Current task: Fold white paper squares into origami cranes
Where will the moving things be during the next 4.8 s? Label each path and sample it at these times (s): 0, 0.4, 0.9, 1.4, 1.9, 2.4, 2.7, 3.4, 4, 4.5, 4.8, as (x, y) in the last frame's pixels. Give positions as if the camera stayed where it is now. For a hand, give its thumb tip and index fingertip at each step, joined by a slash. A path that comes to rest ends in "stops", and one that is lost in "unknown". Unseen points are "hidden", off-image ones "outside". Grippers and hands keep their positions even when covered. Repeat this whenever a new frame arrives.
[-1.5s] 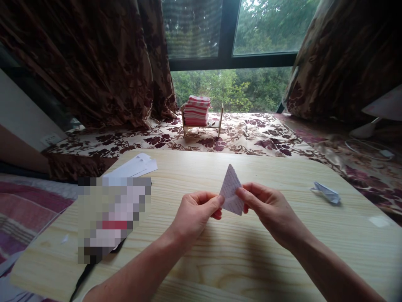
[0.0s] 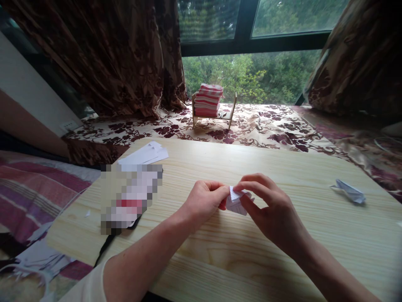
creased white origami paper: (237, 200) (234, 200) (240, 195) (240, 200) (238, 207) (238, 206) (242, 205) (243, 199) (248, 189) (254, 201) (249, 199)
left hand: (233, 190)/(230, 205) (232, 188)/(228, 200) (235, 191)/(244, 192) (241, 189)/(238, 194) (234, 191)/(232, 201) (237, 186)/(234, 197) (241, 191)/(240, 202) (238, 187)/(239, 197) (243, 192)/(243, 205) (243, 195)/(244, 210) (239, 192)/(237, 205)
right hand: (242, 194)/(234, 192) (244, 194)/(231, 190) (248, 182)/(241, 187) (240, 188)/(240, 197) (237, 194)/(239, 206) (238, 193)/(240, 206) (238, 192)/(238, 199) (245, 187)/(242, 194) (253, 178)/(250, 187) (246, 185)/(246, 194) (247, 181)/(243, 191)

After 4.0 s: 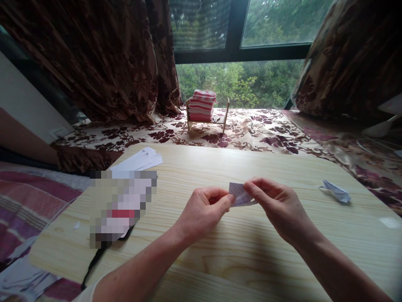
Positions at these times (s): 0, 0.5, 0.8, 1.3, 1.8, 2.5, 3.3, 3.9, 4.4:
creased white origami paper: (240, 195) (246, 206) (241, 204) (234, 189) (237, 195) (229, 187) (242, 210) (234, 191) (228, 192)
left hand: (235, 198)/(236, 211) (236, 201)/(237, 216) (231, 197)/(230, 211) (232, 192)/(227, 209) (235, 196)/(225, 214) (228, 188)/(223, 204) (233, 202)/(236, 219) (228, 191)/(227, 208) (225, 193)/(222, 209)
right hand: (244, 184)/(242, 193) (237, 190)/(238, 200) (238, 187)/(235, 196) (237, 188)/(234, 193) (238, 186)/(235, 201) (244, 195)/(232, 191) (234, 193)/(232, 204) (236, 191)/(234, 201) (238, 183)/(236, 203)

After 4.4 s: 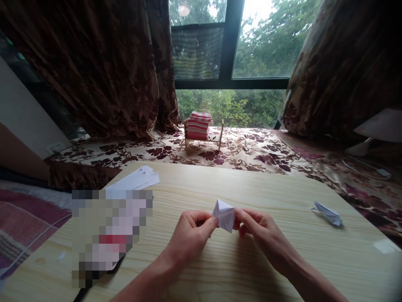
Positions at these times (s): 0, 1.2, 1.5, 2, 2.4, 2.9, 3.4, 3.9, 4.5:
creased white origami paper: (224, 216) (234, 229) (224, 220) (228, 214) (223, 210) (227, 209) (227, 216) (227, 213) (232, 222)
left hand: (220, 218)/(219, 234) (229, 224)/(229, 241) (219, 216)/(219, 235) (215, 209)/(214, 233) (215, 204)/(215, 215) (226, 208)/(224, 224) (227, 218)/(228, 229) (221, 211)/(220, 203) (223, 211)/(229, 219)
right hand: (233, 207)/(232, 228) (226, 214)/(225, 224) (249, 195)/(247, 206) (237, 208)/(238, 223) (230, 214)/(235, 231) (236, 215)/(231, 196) (233, 216)/(226, 210) (240, 214)/(232, 207) (239, 207)/(235, 199)

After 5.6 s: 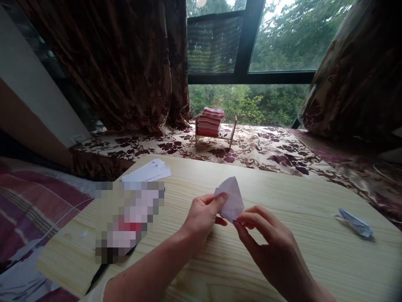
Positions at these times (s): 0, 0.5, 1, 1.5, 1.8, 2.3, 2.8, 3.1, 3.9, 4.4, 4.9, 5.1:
creased white origami paper: (230, 200) (231, 209) (225, 203) (236, 216) (236, 221) (238, 225) (234, 223) (233, 228) (235, 232) (233, 239) (235, 243) (235, 243)
left hand: (229, 193)/(234, 201) (234, 197)/(234, 208) (223, 188)/(223, 195) (236, 197)/(238, 212) (234, 197)/(239, 210) (238, 204)/(242, 211) (236, 202)/(230, 210) (238, 207)/(233, 217) (231, 213)/(225, 220) (220, 220)/(222, 223) stops
right hand: (240, 225)/(236, 226) (238, 227)/(227, 216) (250, 223)/(240, 221) (243, 213)/(238, 210) (239, 221)/(236, 226) (248, 210)/(244, 215) (243, 214)/(242, 221) (241, 218)/(236, 217) (242, 219)/(241, 224) (240, 224)/(249, 238) stops

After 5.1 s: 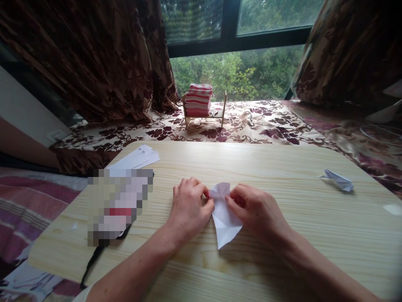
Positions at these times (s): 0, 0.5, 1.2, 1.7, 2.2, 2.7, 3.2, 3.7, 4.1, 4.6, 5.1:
creased white origami paper: (225, 215) (226, 217) (225, 217) (227, 222) (220, 207) (221, 208) (222, 213) stops
left hand: (210, 199)/(209, 201) (214, 199)/(215, 201) (217, 199)/(218, 203) (216, 210)/(216, 208) (206, 190)/(209, 195) (208, 193)/(210, 197) (212, 199)/(212, 202) (210, 196)/(213, 202) (215, 196)/(219, 202) (216, 200)/(219, 206) (216, 203)/(217, 207)
right hand: (230, 198)/(237, 208) (230, 198)/(238, 209) (227, 195)/(220, 189) (226, 193)/(226, 198) (242, 181)/(241, 188) (230, 192)/(230, 199) (227, 198)/(231, 196) (229, 207)/(219, 208) (230, 211)/(223, 211) (230, 211)/(222, 211) (237, 206)/(231, 210)

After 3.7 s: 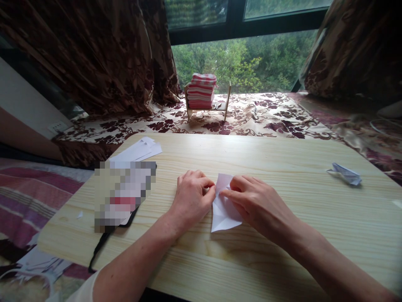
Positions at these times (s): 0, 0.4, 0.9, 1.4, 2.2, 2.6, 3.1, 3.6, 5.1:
left hand: (214, 187)/(216, 193) (218, 187)/(222, 193) (219, 191)/(222, 197) (220, 195)/(221, 198) (220, 192)/(220, 197) (220, 192)/(221, 197) (220, 192)/(221, 194) (221, 194)/(224, 195) (217, 196)/(219, 200)
right hand: (232, 198)/(222, 199) (234, 202)/(226, 202) (234, 203)/(226, 202) (240, 197)/(235, 201) (245, 187)/(247, 195) (237, 190)/(241, 197) (235, 193)/(231, 194) (234, 194)/(230, 199) (250, 198)/(229, 200)

